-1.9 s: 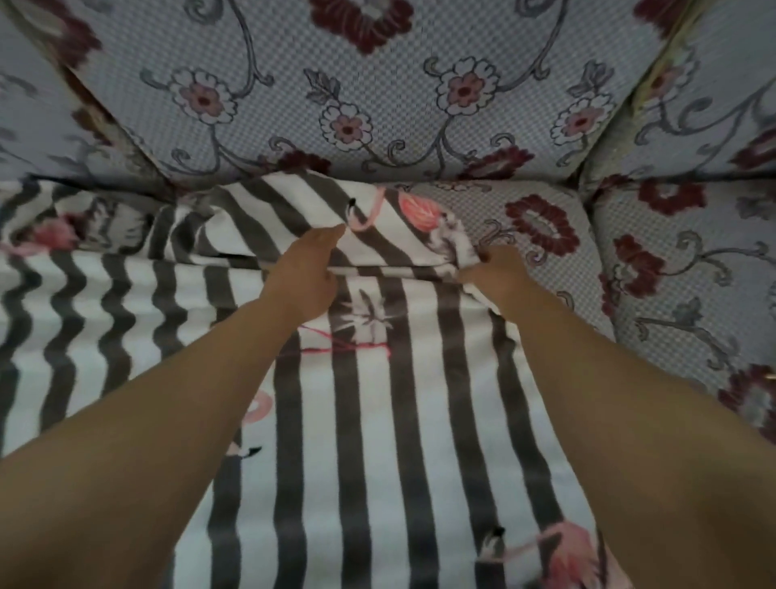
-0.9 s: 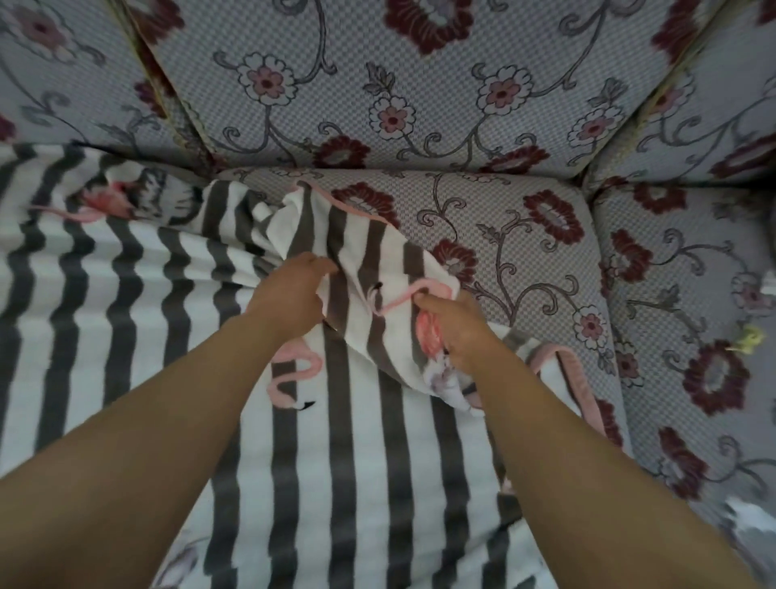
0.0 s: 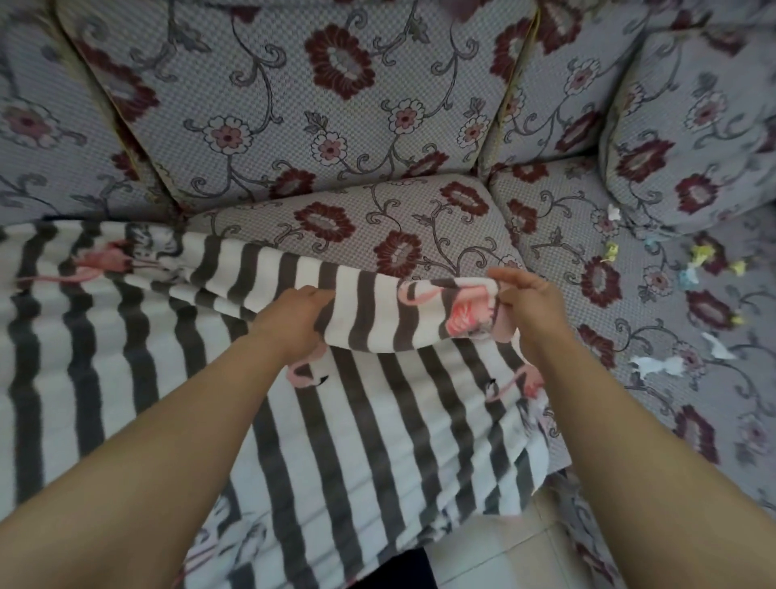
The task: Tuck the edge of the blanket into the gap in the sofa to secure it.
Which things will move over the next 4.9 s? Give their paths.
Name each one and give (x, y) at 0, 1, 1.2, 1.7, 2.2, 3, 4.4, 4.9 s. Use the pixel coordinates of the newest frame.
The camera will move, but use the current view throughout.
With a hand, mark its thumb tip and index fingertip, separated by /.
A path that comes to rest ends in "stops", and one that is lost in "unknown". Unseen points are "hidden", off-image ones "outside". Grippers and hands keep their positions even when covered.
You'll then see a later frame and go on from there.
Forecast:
striped flamingo blanket: (279, 407) (371, 350) (379, 328) (384, 288) (371, 282) (363, 293) (213, 324) (189, 316)
left hand: (314, 332)/(331, 286) (354, 235)/(352, 221) (378, 207)/(375, 192) (359, 170)/(348, 168) (366, 189)/(358, 179) (374, 195)/(366, 180) (94, 246)/(97, 235) (100, 227)/(96, 210)
right hand: (499, 303)/(487, 275) (549, 214)/(544, 212) (555, 171)/(548, 181) (482, 158)/(484, 170) (447, 166)/(459, 164) (419, 181)/(420, 171) (193, 228)/(197, 226) (202, 194)/(192, 184)

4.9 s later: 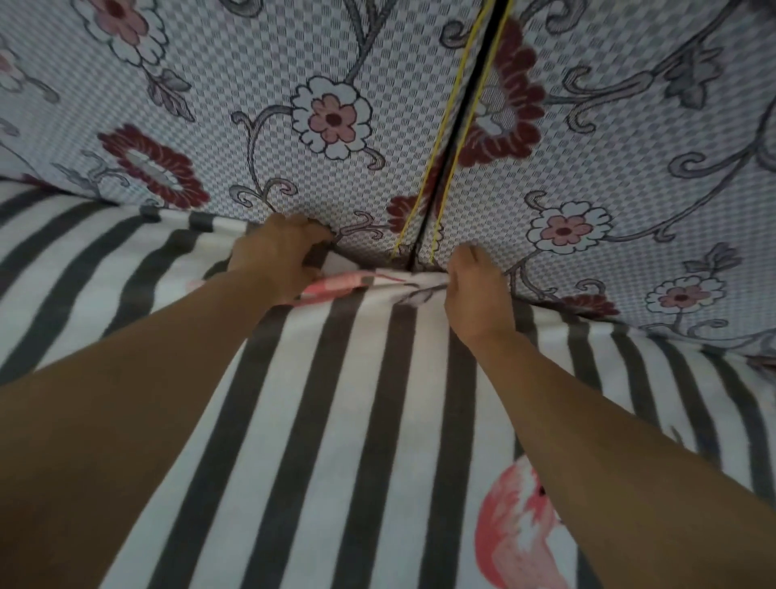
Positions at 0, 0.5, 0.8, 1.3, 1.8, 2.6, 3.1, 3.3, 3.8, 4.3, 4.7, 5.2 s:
striped flamingo blanket: (364, 455) (384, 444) (387, 447) (418, 461) (389, 516) outside (146, 458) (168, 424) (161, 400) (206, 406) (226, 409) (246, 421)
left hand: (318, 270)/(324, 244) (316, 222)/(305, 201) (369, 277)/(362, 260) (443, 303)/(438, 283) (419, 348)/(423, 314) (178, 379)/(215, 319) (106, 239)/(139, 222) (136, 236)/(166, 220) (166, 233)/(186, 207) (202, 242)/(210, 227) (244, 259)/(260, 238) (257, 257)/(262, 240)
right hand: (461, 280)/(454, 260) (484, 269)/(483, 270) (502, 305)/(498, 302) (497, 315)/(501, 301) (476, 339)/(474, 313) (319, 382)/(319, 348) (224, 246)/(220, 265) (234, 221)/(239, 237) (234, 205)/(238, 182) (230, 251)/(257, 246) (299, 273)/(315, 258) (307, 276)/(324, 257)

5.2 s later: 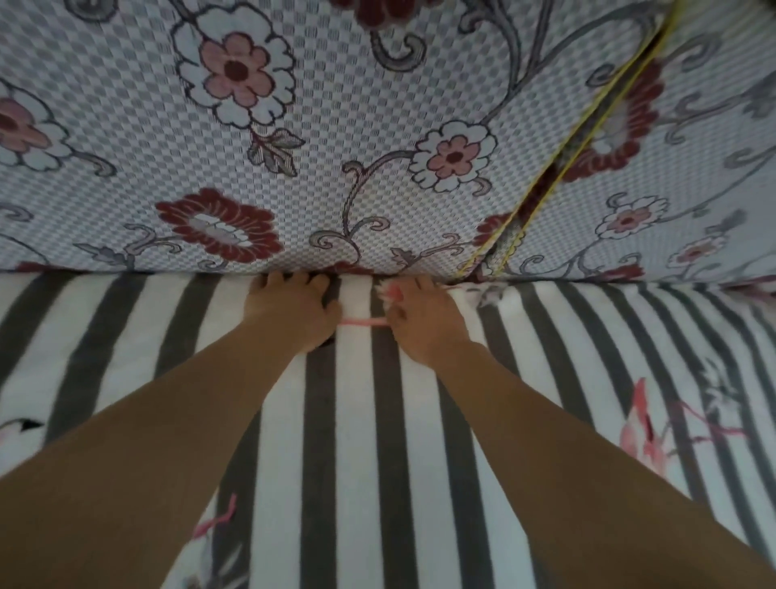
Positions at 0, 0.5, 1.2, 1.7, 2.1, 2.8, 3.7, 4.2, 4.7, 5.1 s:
striped flamingo blanket: (382, 461) (385, 467) (485, 553) outside outside (747, 588) outside outside outside outside
left hand: (336, 298)/(323, 277) (343, 301)/(329, 270) (439, 504)/(446, 437) outside outside outside outside outside outside outside
right hand: (394, 306)/(398, 282) (394, 298)/(394, 276) (539, 535)/(509, 476) outside outside outside outside outside outside outside

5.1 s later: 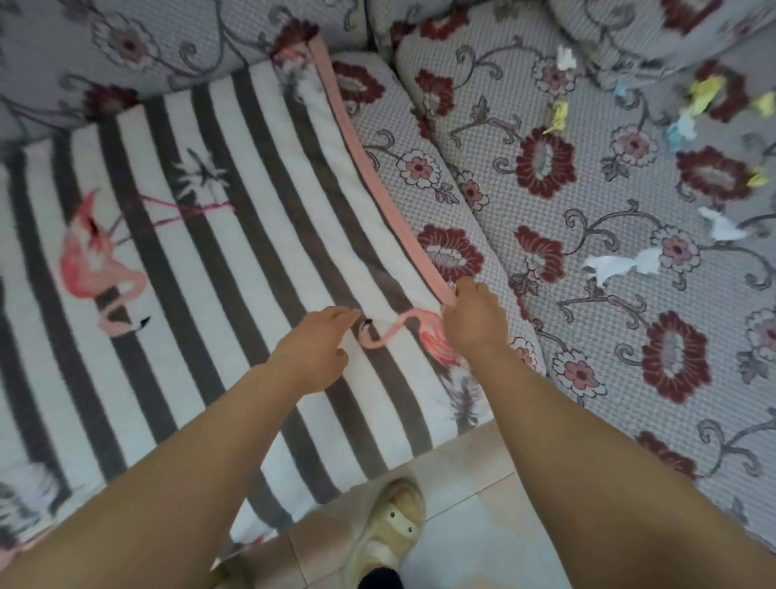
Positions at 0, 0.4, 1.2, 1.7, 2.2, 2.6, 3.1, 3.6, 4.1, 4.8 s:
striped flamingo blanket: (206, 304) (188, 301) (237, 222) (256, 193) (264, 187) (243, 215) (173, 289) (173, 289) (44, 458) (123, 438)
left hand: (337, 345)/(357, 303) (313, 279)/(327, 239) (296, 118)/(286, 78) (308, 70)/(297, 54) (312, 64)/(302, 69) (308, 107)/(291, 75) (260, 214)/(244, 183) (96, 517)/(89, 462) outside/(159, 577) (270, 517)/(263, 509)
right hand: (449, 303)/(460, 288) (402, 242)/(417, 236) (324, 64)/(328, 68) (329, 50)/(333, 60) (317, 49)/(321, 52) (321, 67)/(323, 52) (299, 167)/(287, 141) (218, 414)/(191, 389) (243, 534)/(222, 536) (268, 541)/(260, 545)

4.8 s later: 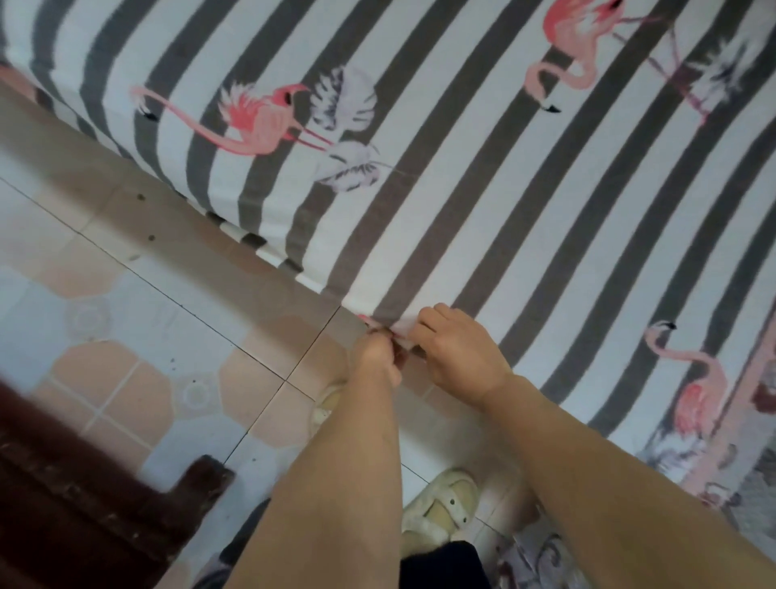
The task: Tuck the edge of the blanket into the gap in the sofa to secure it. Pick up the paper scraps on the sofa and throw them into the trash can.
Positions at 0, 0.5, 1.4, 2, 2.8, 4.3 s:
striped flamingo blanket: (412, 158) (418, 157) (483, 199) (502, 228) (573, 200) (701, 228)
left hand: (393, 331)/(399, 321) (362, 323)/(336, 321) (501, 414)/(494, 398) (508, 428)/(512, 422) (687, 515)/(671, 507) outside
right hand: (425, 351)/(417, 346) (479, 366)/(462, 364) (606, 510)/(606, 508) (632, 519)/(627, 514) outside outside

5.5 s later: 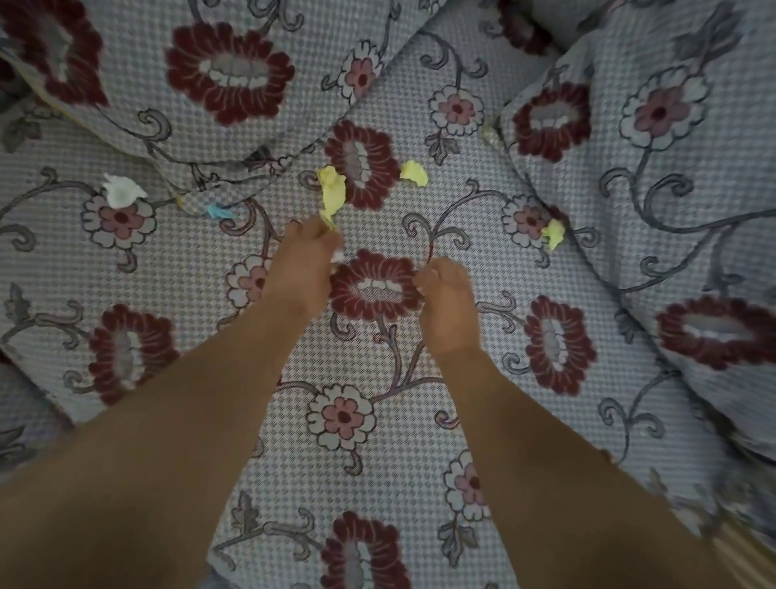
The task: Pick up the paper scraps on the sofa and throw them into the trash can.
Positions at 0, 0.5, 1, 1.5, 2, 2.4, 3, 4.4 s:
crumpled white paper scrap: (122, 191) (122, 191) (122, 191) (122, 191) (124, 191) (144, 203) (10, 268) outside
large yellow paper scrap: (331, 191) (331, 173) (317, 157) (320, 185) (62, 173) hidden hidden hidden
small white paper scrap: hidden (341, 198) (340, 194) (336, 225) hidden hidden hidden hidden
small yellow paper scrap: (553, 233) (545, 230) (472, 204) hidden hidden hidden hidden hidden
left hand: (319, 261)/(333, 232) (331, 195)/(336, 175) (343, 207)/(335, 162) (317, 226)/(329, 206) (115, 202)/(92, 173) (138, 212)/(120, 190) outside outside
right hand: (444, 298)/(419, 277) (548, 251)/(571, 217) (459, 178)/(470, 195) (404, 188)/(401, 178) (200, 229)/(198, 199) (228, 221)/(219, 212) (92, 277)/(97, 288) outside

